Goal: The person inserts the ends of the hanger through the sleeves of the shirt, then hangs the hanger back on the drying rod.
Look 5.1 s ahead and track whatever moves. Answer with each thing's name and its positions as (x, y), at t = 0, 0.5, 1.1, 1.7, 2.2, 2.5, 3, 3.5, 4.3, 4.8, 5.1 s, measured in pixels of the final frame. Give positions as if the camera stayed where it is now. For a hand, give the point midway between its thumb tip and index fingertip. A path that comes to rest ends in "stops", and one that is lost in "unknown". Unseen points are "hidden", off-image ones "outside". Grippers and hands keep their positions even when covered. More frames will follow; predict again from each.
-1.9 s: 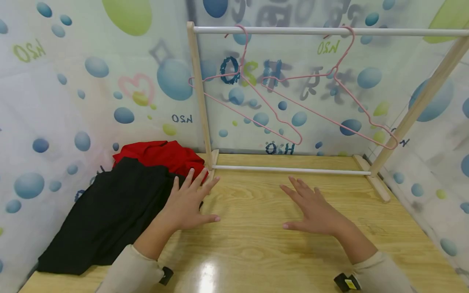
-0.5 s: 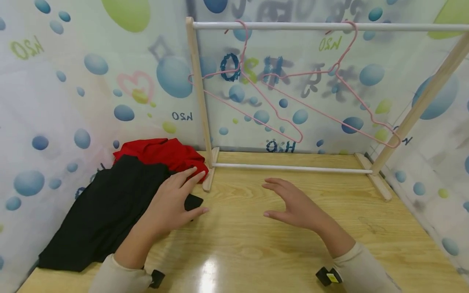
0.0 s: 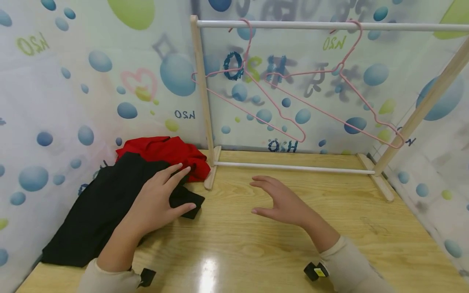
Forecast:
black shirt: (117, 205) (117, 205) (117, 205) (117, 205) (117, 205) (117, 205) (128, 206) (139, 206) (156, 205) (171, 200) (179, 198)
left hand: (187, 187) (167, 183) (144, 181) (122, 184) (103, 188) (93, 192) (100, 197) (119, 196) (136, 195) (150, 194) (156, 193)

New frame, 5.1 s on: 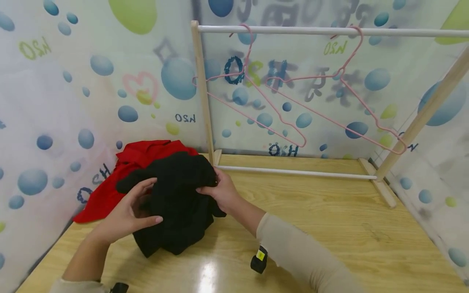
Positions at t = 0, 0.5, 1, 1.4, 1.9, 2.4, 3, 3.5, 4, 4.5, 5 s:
black shirt: (177, 203) (194, 200) (212, 194) (227, 192) (242, 191) (254, 193) (251, 189) (248, 189) (249, 189) (248, 189) (245, 186)
left hand: (155, 197) (173, 196) (193, 190) (209, 188) (226, 184) (240, 182) (240, 177) (236, 180) (234, 178) (231, 187) (253, 219)
right hand: (193, 181) (209, 180) (226, 174) (241, 173) (257, 173) (269, 176) (268, 174) (267, 177) (271, 173) (283, 179) (277, 207)

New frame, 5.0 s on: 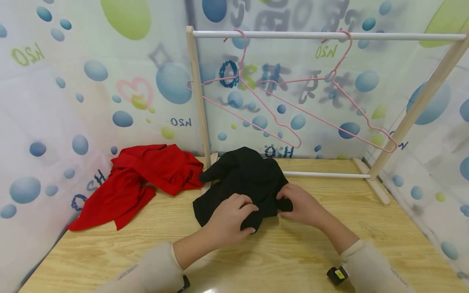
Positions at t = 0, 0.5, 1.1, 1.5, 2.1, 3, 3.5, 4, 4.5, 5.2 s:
black shirt: (243, 187) (243, 187) (252, 192) (249, 192) (248, 192) (254, 190) (254, 190) (254, 188) (260, 196) (250, 188)
left hand: (251, 220) (248, 213) (225, 196) (201, 187) (204, 185) (232, 189) (222, 175) (212, 180) (219, 173) (202, 157)
right hand: (274, 208) (271, 208) (279, 203) (286, 200) (287, 196) (278, 185) (278, 196) (288, 186) (299, 180) (279, 175)

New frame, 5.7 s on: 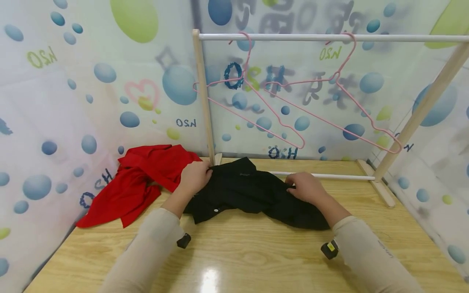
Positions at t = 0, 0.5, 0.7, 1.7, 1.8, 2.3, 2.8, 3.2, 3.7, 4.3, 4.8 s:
pink wire hanger: (333, 105) (333, 105) (333, 105) (333, 105) (333, 105) (332, 104) (338, 101) (343, 102) (347, 122) (347, 154) (342, 174)
right hand: (283, 188) (285, 191) (291, 184) (363, 105) (360, 102) (352, 103) (359, 99) (366, 105) (369, 125) (370, 158) (365, 180)

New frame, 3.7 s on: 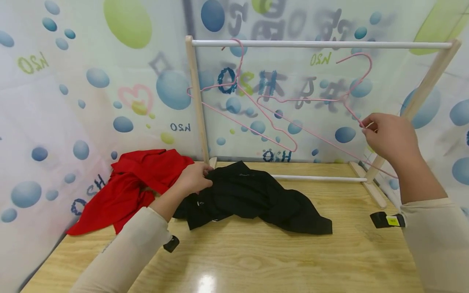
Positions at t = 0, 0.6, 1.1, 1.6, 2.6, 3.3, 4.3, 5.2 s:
pink wire hanger: (337, 125) (338, 157) (334, 176) (312, 191) (251, 185) (249, 183) (242, 190) (235, 181)
left hand: (208, 176) (208, 176) (208, 176) (207, 176) (214, 173) (214, 173) (219, 178) (212, 169)
right hand: (359, 128) (360, 160) (356, 182) (336, 190) (273, 188) (269, 183) (263, 191) (284, 206)

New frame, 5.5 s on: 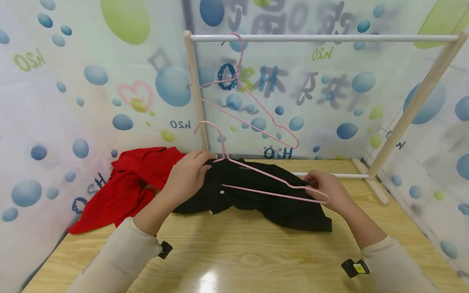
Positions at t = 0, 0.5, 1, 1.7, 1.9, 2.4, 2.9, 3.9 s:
black shirt: (248, 190) (250, 186) (252, 186) (257, 189) (259, 189) (260, 188) (259, 190) (252, 189)
pink wire hanger: (231, 173) (233, 169) (241, 173) (250, 179) (253, 179) (252, 180) (252, 181) (231, 178)
left hand: (209, 163) (210, 161) (216, 164) (223, 176) (225, 176) (225, 175) (225, 177) (208, 175)
right hand: (300, 187) (320, 175) (321, 177) (298, 183) (287, 185) (271, 194) (263, 203) (313, 180)

